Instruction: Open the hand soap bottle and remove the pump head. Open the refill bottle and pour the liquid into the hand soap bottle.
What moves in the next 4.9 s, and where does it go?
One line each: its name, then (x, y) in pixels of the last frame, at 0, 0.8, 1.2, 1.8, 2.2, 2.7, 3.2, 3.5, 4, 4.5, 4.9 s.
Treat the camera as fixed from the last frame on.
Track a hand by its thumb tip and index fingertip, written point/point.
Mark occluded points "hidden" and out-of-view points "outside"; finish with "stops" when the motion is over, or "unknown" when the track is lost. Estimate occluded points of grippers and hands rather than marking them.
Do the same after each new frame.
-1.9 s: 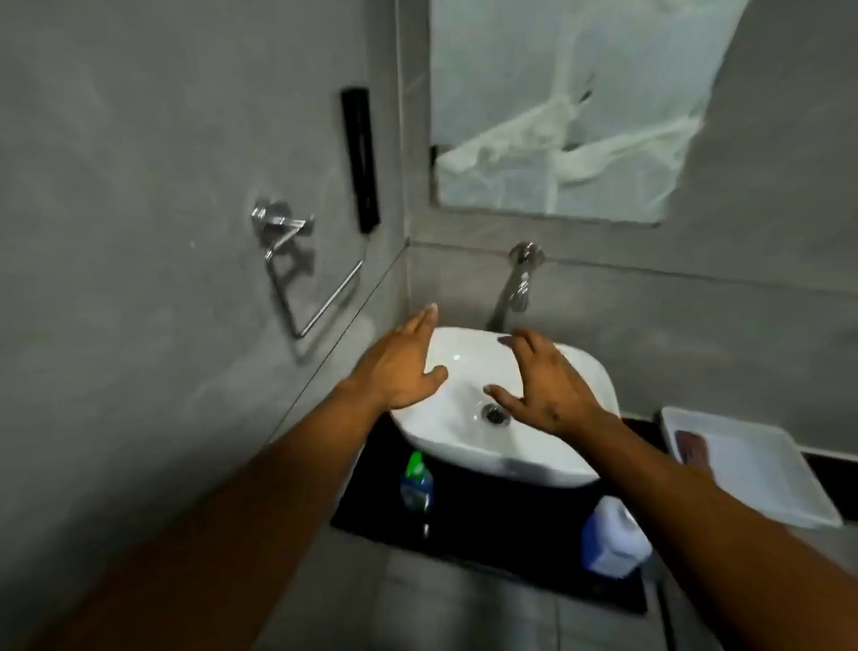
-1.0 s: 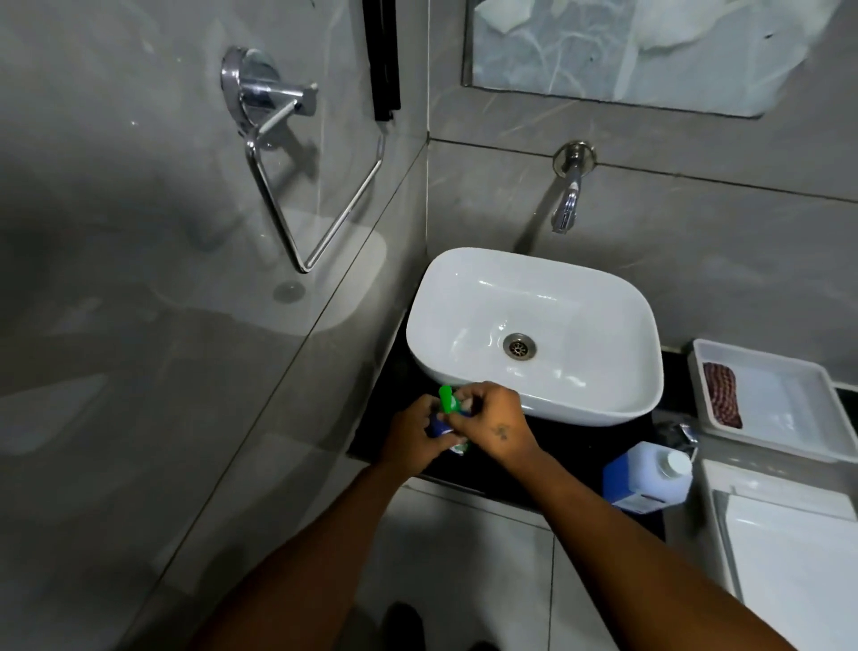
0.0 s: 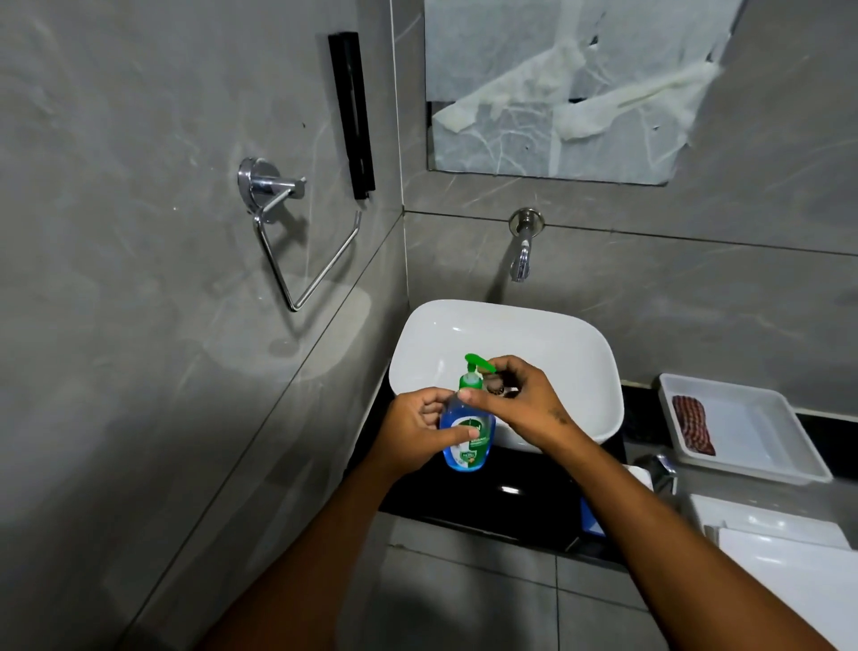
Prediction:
blue hand soap bottle: (468, 438) (467, 438) (461, 438) (457, 441) (432, 471) (424, 496) (439, 470) (439, 470) (450, 477) stops
green pump head with tube: (472, 377) (471, 376) (489, 332) (552, 314) (501, 458) (490, 485) (495, 492) stops
translucent refill bottle: (606, 507) (606, 507) (606, 507) (606, 507) (606, 507) (606, 507) (606, 507) (606, 507) (606, 507) (631, 505) (625, 498)
left hand: (470, 429)/(461, 402) (471, 428)/(464, 400) (467, 430)/(459, 406) (464, 442)/(453, 414) (439, 484)/(428, 450) (430, 514)/(422, 478) (441, 493)/(434, 459) (438, 496)/(431, 463) (468, 452)/(453, 417) (630, 488)/(645, 463) (663, 500)/(618, 469)
right hand: (464, 391)/(474, 373) (454, 388)/(467, 376) (475, 345)/(490, 327) (548, 317)/(561, 316) (502, 475)/(498, 454) (506, 489)/(496, 482) (468, 484)/(460, 463) (468, 479)/(457, 469) (614, 581)/(628, 578) (623, 538)/(648, 472) (619, 514)/(632, 469)

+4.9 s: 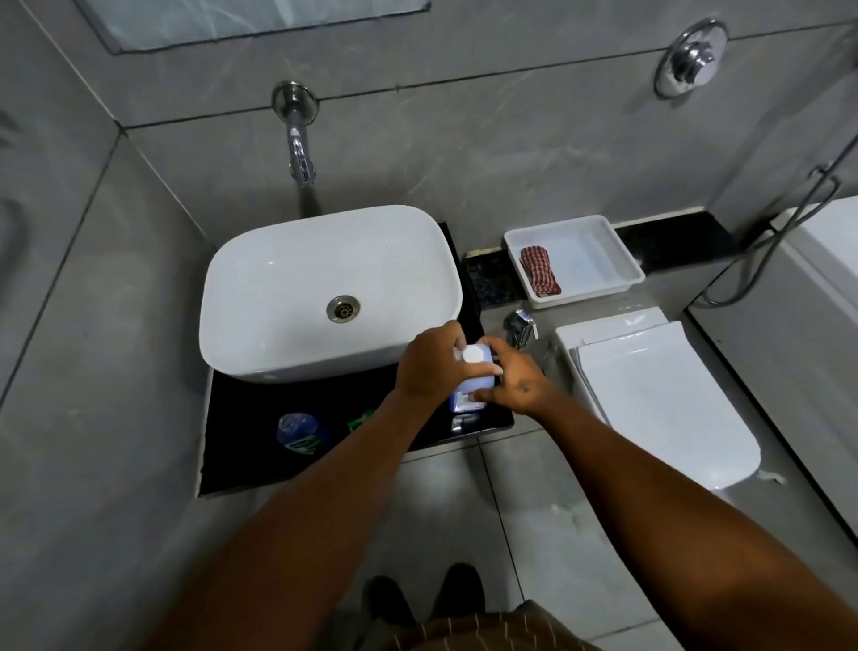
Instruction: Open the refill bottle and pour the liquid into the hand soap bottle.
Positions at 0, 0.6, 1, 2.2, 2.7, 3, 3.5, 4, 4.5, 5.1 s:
blue hand soap bottle: (302, 434) (302, 434) (302, 434) hidden (292, 431) (305, 403) (305, 358) (307, 367) (315, 364) (315, 363)
translucent refill bottle: (472, 380) (469, 379) (474, 376) (482, 379) (464, 376) (410, 339) (363, 275) (366, 282) (368, 273) (370, 269)
small white screw cap: (472, 354) (472, 353) (450, 336) (434, 415) stops
left hand: (498, 371)/(456, 358) (475, 379)/(473, 329) (464, 347)/(449, 325) (352, 424)/(310, 393) (314, 449)/(293, 430) (323, 415)/(303, 385) (324, 367)/(302, 329) (328, 369)/(305, 335) (335, 368)/(312, 331) (338, 367)/(311, 332)
right hand: (471, 396)/(475, 348) (469, 399)/(476, 345) (478, 398)/(488, 349) (484, 404)/(495, 359) (459, 401)/(477, 354) (411, 367)/(429, 299) (370, 316)/(360, 225) (383, 313)/(350, 227) (398, 306)/(347, 225) (401, 300)/(350, 219)

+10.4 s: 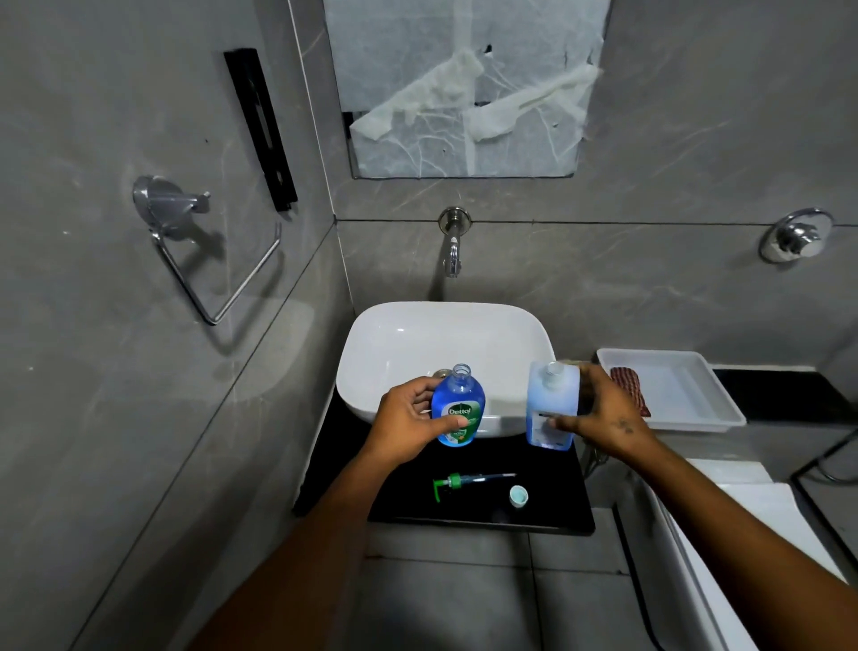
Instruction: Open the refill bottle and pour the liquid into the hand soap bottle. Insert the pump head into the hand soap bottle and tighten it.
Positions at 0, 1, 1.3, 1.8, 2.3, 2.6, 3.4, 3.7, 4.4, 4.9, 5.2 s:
blue hand soap bottle: (459, 408) (449, 418) (439, 429) (431, 430) (448, 424) (476, 420) (466, 413) (469, 417) (465, 411) stops
green pump head with tube: (459, 481) (459, 481) (459, 481) (453, 483) (516, 289) (511, 267) (471, 368) (472, 369) (469, 365) stops
translucent refill bottle: (552, 405) (558, 459) stops
left hand: (465, 423)/(453, 388) (457, 429)/(443, 398) (447, 442)/(431, 411) (437, 444)/(420, 411) (453, 439)/(440, 407) (482, 433)/(470, 401) (474, 418)/(465, 387) (476, 424)/(467, 393) (471, 415)/(463, 385) stops
right hand: (547, 428)/(565, 379) (551, 444)/(565, 415) (477, 481)/(462, 462) (466, 478)/(459, 477) (512, 307)/(520, 283) (513, 286)/(518, 252) (469, 387)/(470, 360) (468, 384)/(474, 358) (456, 381)/(466, 351) stops

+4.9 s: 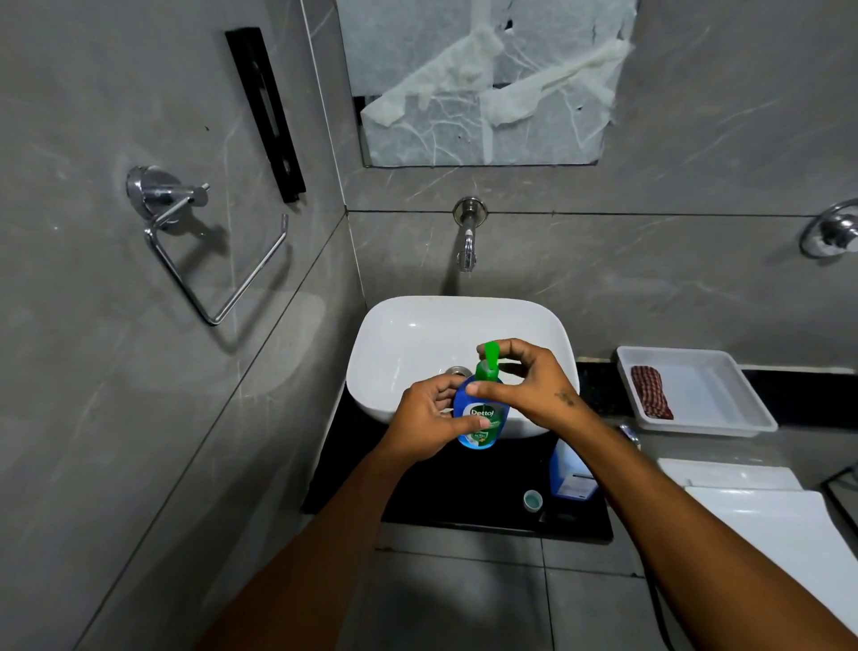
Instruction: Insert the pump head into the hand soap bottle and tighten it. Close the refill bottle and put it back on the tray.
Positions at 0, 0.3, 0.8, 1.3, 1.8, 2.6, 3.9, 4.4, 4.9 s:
blue hand soap bottle: (481, 413) (479, 412) (475, 413) (478, 420) (456, 422) (354, 454) stops
green pump head with tube: (488, 368) (485, 366) (478, 362) (484, 375) (460, 381) (343, 434) stops
translucent refill bottle: (572, 471) (572, 471) (572, 471) (572, 471) (572, 471) (572, 471) (572, 471) (573, 462) (543, 445)
small white screw cap: (532, 501) (532, 501) (532, 501) (532, 501) (532, 501) hidden (551, 494) (540, 448) (555, 404)
left hand: (487, 420)/(478, 387) (486, 417)/(478, 384) (481, 419)/(471, 389) (486, 423)/(477, 395) (458, 435)/(454, 403) (350, 475)/(347, 443) (551, 515)/(545, 487) (537, 456)/(526, 438) (547, 420)/(539, 407)
right hand: (470, 383)/(477, 355) (469, 384)/(479, 356) (471, 373)/(483, 318) (487, 367)/(473, 366) (505, 434)/(481, 405) (378, 451)/(369, 444) (592, 501)/(616, 448) (582, 489)/(583, 442) (548, 471)/(552, 417)

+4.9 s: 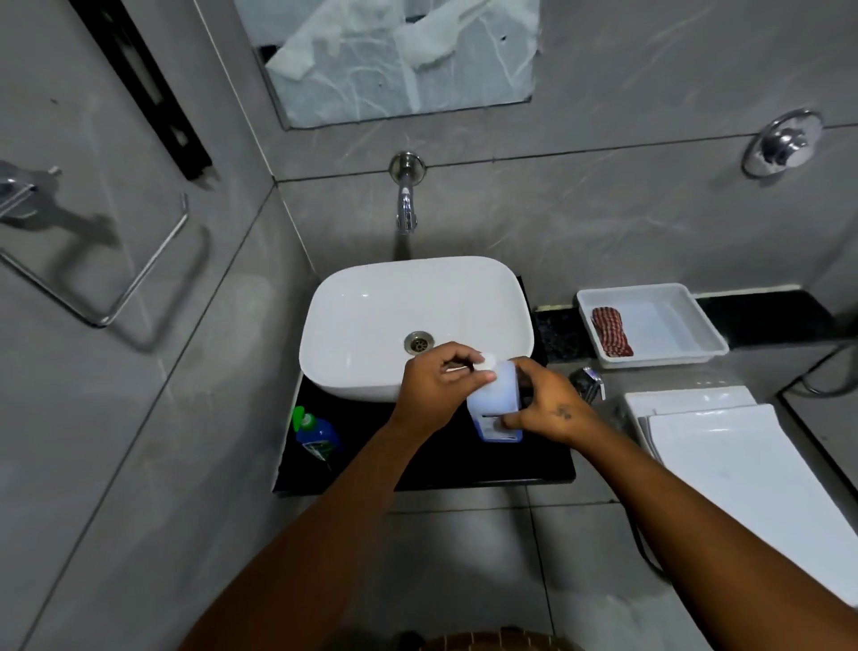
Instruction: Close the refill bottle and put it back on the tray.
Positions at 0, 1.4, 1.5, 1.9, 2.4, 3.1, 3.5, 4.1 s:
left hand: (491, 376)/(482, 364) (487, 370)/(479, 348) (486, 365)/(481, 342) (488, 374)/(507, 349) (494, 392)/(509, 363) (490, 377)/(499, 365) (498, 381)/(508, 353) (495, 403)/(497, 348)

